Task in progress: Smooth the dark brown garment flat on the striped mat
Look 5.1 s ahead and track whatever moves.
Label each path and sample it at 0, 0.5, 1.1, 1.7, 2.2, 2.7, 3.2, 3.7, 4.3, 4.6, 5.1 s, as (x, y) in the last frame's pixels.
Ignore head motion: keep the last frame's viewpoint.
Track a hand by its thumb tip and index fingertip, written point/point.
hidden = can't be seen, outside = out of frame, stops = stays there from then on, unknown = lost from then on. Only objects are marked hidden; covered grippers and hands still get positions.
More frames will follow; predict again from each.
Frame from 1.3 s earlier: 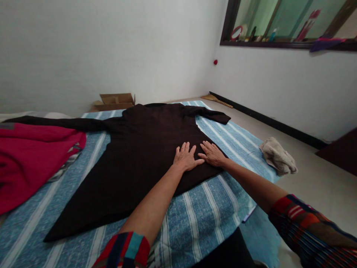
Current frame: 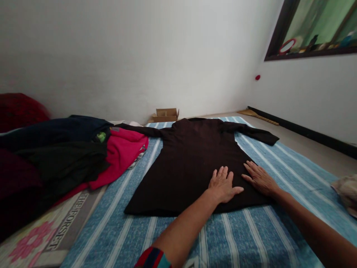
left hand: (243, 188)/(232, 172) (207, 193)/(199, 178) (204, 195)/(197, 180) (198, 165)/(194, 156) (198, 134)/(196, 131) (198, 135)/(196, 133) (199, 133)/(195, 131) (196, 134)/(195, 131) (200, 133)/(196, 131) stops
right hand: (242, 176)/(243, 165) (243, 173)/(244, 164) (219, 194)/(221, 177) (219, 196)/(216, 181) (199, 138)/(200, 134) (198, 138)/(201, 135) (198, 138)/(200, 135) (196, 131)/(196, 130) (199, 127)/(202, 125) (200, 128)/(203, 127) (206, 127)/(206, 129)

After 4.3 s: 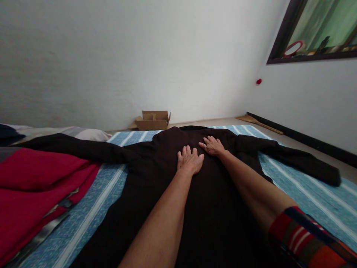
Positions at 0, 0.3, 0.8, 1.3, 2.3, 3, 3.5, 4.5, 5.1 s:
left hand: (203, 154)/(195, 150) (203, 154)/(195, 150) (202, 154)/(195, 150) (203, 154)/(196, 149) (201, 157)/(187, 150) (186, 148)/(177, 144) (186, 147)/(176, 144) (184, 146)/(177, 144) (180, 149)/(174, 146)
right hand: (200, 143)/(204, 139) (202, 143)/(206, 142) (211, 143)/(211, 144) (212, 143)/(214, 145) (196, 147)/(195, 144) (190, 151)/(187, 150) (189, 151)/(187, 149) stops

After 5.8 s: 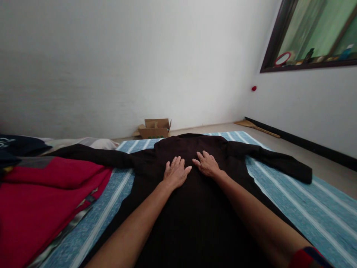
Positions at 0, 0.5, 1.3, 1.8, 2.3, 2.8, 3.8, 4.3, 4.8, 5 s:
dark brown long-sleeved garment: (191, 185) (191, 185) (191, 185) (191, 185) (191, 185) (200, 190) (200, 194) (200, 204) (205, 236) (206, 236)
left hand: (190, 167)/(185, 161) (196, 205)/(192, 190) unknown
right hand: (193, 161)/(197, 154) (208, 195)/(208, 185) unknown

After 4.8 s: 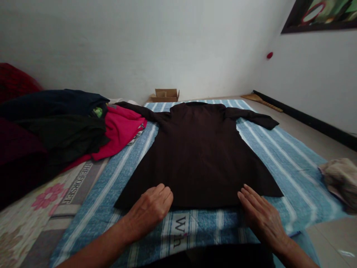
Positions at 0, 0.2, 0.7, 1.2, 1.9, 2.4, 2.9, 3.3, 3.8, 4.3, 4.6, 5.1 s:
left hand: (168, 197)/(170, 203) (168, 199)/(173, 201) (167, 208)/(175, 197) (169, 205)/(178, 202) (172, 213)/(170, 211) (201, 197)/(203, 175) unknown
right hand: (248, 205)/(237, 195) (248, 206)/(236, 196) (246, 203)/(242, 192) (269, 197)/(261, 184) (278, 202)/(262, 191) (206, 182)/(206, 167) (204, 189)/(203, 170) unknown

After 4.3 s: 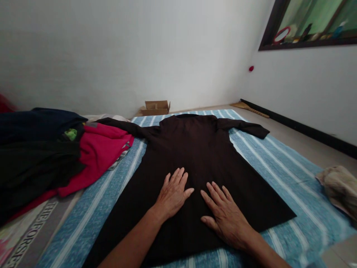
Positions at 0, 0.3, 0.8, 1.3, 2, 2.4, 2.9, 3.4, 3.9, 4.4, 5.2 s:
left hand: (191, 189)/(188, 175) (191, 188)/(188, 175) (191, 189)/(188, 175) (191, 194)/(189, 179) (191, 195)/(189, 180) (193, 192)/(190, 179) (194, 191)/(191, 178) (194, 192)/(191, 178) (206, 194)/(203, 177) (206, 197)/(202, 178) unknown

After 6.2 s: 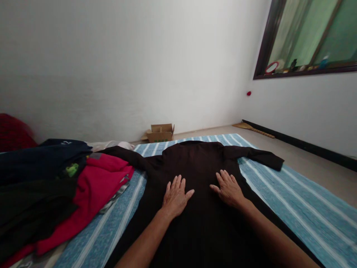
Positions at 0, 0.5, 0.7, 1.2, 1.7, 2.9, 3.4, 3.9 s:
left hand: (193, 190)/(185, 180) (192, 192)/(185, 182) (196, 177)/(190, 170) (201, 163)/(194, 159) (203, 158)/(197, 154) (211, 154)/(204, 150) (214, 160)/(208, 155) (218, 167)/(212, 161)

